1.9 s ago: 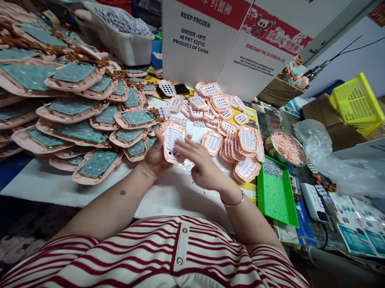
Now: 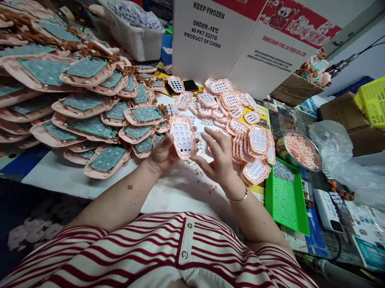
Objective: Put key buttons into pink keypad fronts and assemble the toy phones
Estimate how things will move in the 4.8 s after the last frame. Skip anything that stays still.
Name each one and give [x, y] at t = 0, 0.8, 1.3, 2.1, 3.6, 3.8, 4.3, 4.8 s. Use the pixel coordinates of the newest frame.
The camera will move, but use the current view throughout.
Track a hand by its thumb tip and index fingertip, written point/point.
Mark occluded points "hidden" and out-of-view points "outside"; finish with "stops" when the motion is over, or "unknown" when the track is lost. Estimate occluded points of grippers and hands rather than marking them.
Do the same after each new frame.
pink keypad front shell: [182, 137] [171, 130] [174, 132] [186, 144] [217, 143] stops
pink keypad front shell: [207, 99] [207, 99] [207, 99] [207, 99] [217, 103] [201, 127] [162, 133] [179, 144]
white key button sheet: [182, 135] [170, 128] [173, 130] [186, 142] [218, 143] stops
left hand: [172, 131]/[189, 121] [157, 118]/[167, 104] [163, 121]/[170, 109] [177, 142]/[197, 127] [187, 131]/[190, 127] [189, 141]/[188, 120] [140, 111]/[168, 114] [167, 118]/[186, 125]
right hand: [189, 156]/[194, 133] [204, 171]/[203, 171] [197, 173]/[195, 173] [184, 173]/[183, 161] [227, 107]/[224, 113] [211, 135]/[212, 137] [194, 154]/[192, 153] [196, 153]/[196, 153]

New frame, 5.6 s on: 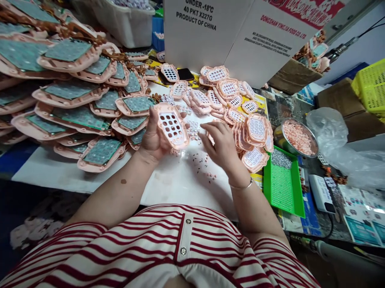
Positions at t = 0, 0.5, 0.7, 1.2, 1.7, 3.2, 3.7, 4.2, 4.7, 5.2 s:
pink keypad front shell: [171, 126] [165, 119] [170, 126] [182, 137] [183, 139] [229, 144] hidden hidden hidden hidden
pink keypad front shell: [200, 98] [200, 98] [200, 98] [200, 98] [200, 98] hidden hidden hidden [193, 97] [206, 85]
white key button sheet: [194, 131] [192, 129] [198, 137] [206, 129] [183, 137] [223, 139] hidden hidden hidden hidden
left hand: [151, 100]/[177, 107] [141, 94]/[167, 97] [148, 100]/[174, 107] [169, 110]/[190, 121] [172, 111]/[195, 118] unknown
right hand: [196, 139]/[193, 132] [195, 134]/[194, 136] [200, 133]/[200, 130] [207, 131]/[212, 129] [193, 148]/[186, 147] [208, 154]/[206, 141] [214, 135]/[207, 136] [194, 100]/[206, 96] [192, 106]/[197, 90] [216, 78]/[208, 70]

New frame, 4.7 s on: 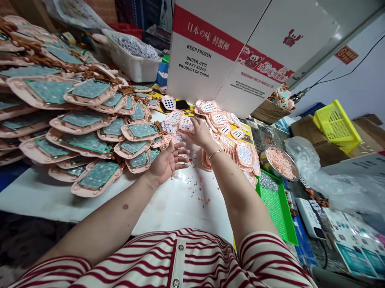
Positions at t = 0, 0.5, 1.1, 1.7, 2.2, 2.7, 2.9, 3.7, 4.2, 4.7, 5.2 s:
pink keypad front shell: [187, 124] [199, 117] [164, 145] [170, 154] [171, 155] [182, 166] [182, 165] [180, 163] [180, 163] [176, 162] [159, 144]
white key button sheet: [185, 157] [185, 157] [190, 156] [196, 156] [192, 157] [192, 164] [185, 165] [193, 157] [185, 156] [177, 160] [158, 143]
left hand: [174, 139]/[185, 144] [164, 133]/[176, 136] [151, 128]/[176, 133] [158, 133]/[181, 139] [157, 133]/[180, 141] [180, 157]/[191, 154] [176, 151]/[192, 156] [168, 141]/[189, 152] [167, 140]/[190, 152] [162, 139]/[190, 147] [124, 127]/[165, 128]
right hand: [186, 132]/[191, 119] [208, 113]/[201, 106] [184, 155]/[184, 148] [203, 157]/[203, 155] [199, 158]/[200, 155] [194, 165]/[192, 162] [185, 172]/[185, 159] [203, 163]/[198, 157] [196, 168]/[190, 160] [175, 184]/[175, 166] [182, 166]/[177, 161]

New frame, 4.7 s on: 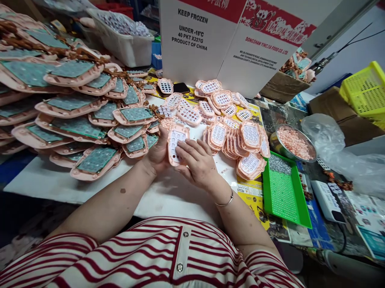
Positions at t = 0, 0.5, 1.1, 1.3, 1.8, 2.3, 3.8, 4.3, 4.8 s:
pink keypad front shell: [177, 145] [156, 125] [178, 140] [180, 142] [178, 140] [175, 138] [217, 131] stops
white key button sheet: [177, 142] [155, 123] [178, 138] [180, 141] [178, 140] [175, 137] [218, 131] stops
left hand: [158, 119]/[189, 127] [112, 104]/[159, 105] [158, 117]/[184, 125] [164, 121]/[188, 129] [159, 121]/[186, 130] [157, 122]/[184, 128] [160, 117]/[182, 124] stops
right hand: [174, 165]/[174, 148] [184, 149]/[179, 145] [197, 143]/[199, 139] [194, 148]/[192, 142] [178, 165]/[178, 157] [178, 164]/[174, 154] [224, 146]/[226, 141] [221, 145]/[221, 143] [216, 146]/[215, 142]

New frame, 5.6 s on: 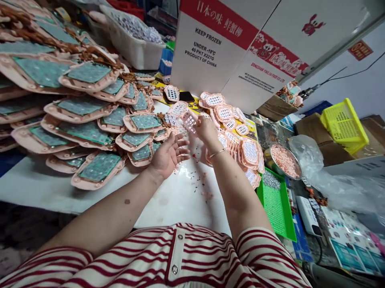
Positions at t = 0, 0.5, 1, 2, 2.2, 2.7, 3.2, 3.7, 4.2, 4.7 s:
pink keypad front shell: [191, 122] [173, 143] [174, 142] [187, 153] [183, 150] [166, 133] [180, 145] [190, 157] [186, 153] [186, 155]
white key button sheet: hidden hidden hidden hidden hidden hidden [197, 140] [188, 154] [185, 149] [185, 152]
left hand: [175, 130]/[183, 135] [167, 126]/[175, 129] [168, 129]/[177, 127] [177, 147]/[190, 132] [172, 143]/[186, 129] [154, 126]/[166, 116] [175, 140]/[182, 127] [186, 160]/[197, 143] [182, 151]/[193, 139] [178, 147]/[193, 138]
right hand: [195, 124]/[198, 121] [189, 149]/[184, 139] [196, 155]/[196, 152] [185, 182]/[183, 170] [186, 181]/[183, 164] [187, 133]/[184, 130] [203, 139]/[202, 133] [193, 157]/[190, 151] [177, 177]/[181, 153] [173, 190]/[179, 158]

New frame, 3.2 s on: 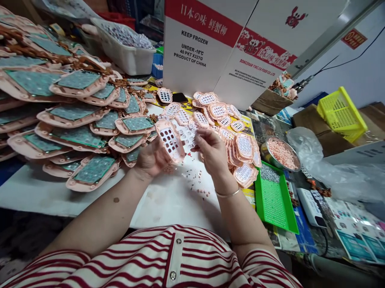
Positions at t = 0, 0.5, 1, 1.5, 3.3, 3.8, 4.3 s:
pink keypad front shell: [170, 141] [180, 152] [177, 149] [177, 151] [197, 150] [209, 154] [216, 152]
white key button sheet: [188, 137] [179, 150] [176, 146] [176, 148] [196, 148] [209, 153] [216, 152]
left hand: [163, 136]/[172, 125] [176, 155]/[188, 139] [171, 146]/[185, 136] [167, 142]/[184, 135] unknown
right hand: [194, 134]/[193, 129] [184, 152]/[182, 147] [169, 173]/[173, 149] [166, 186]/[171, 155] [201, 166]/[190, 156] [205, 164]/[201, 160] [212, 167]/[208, 162]

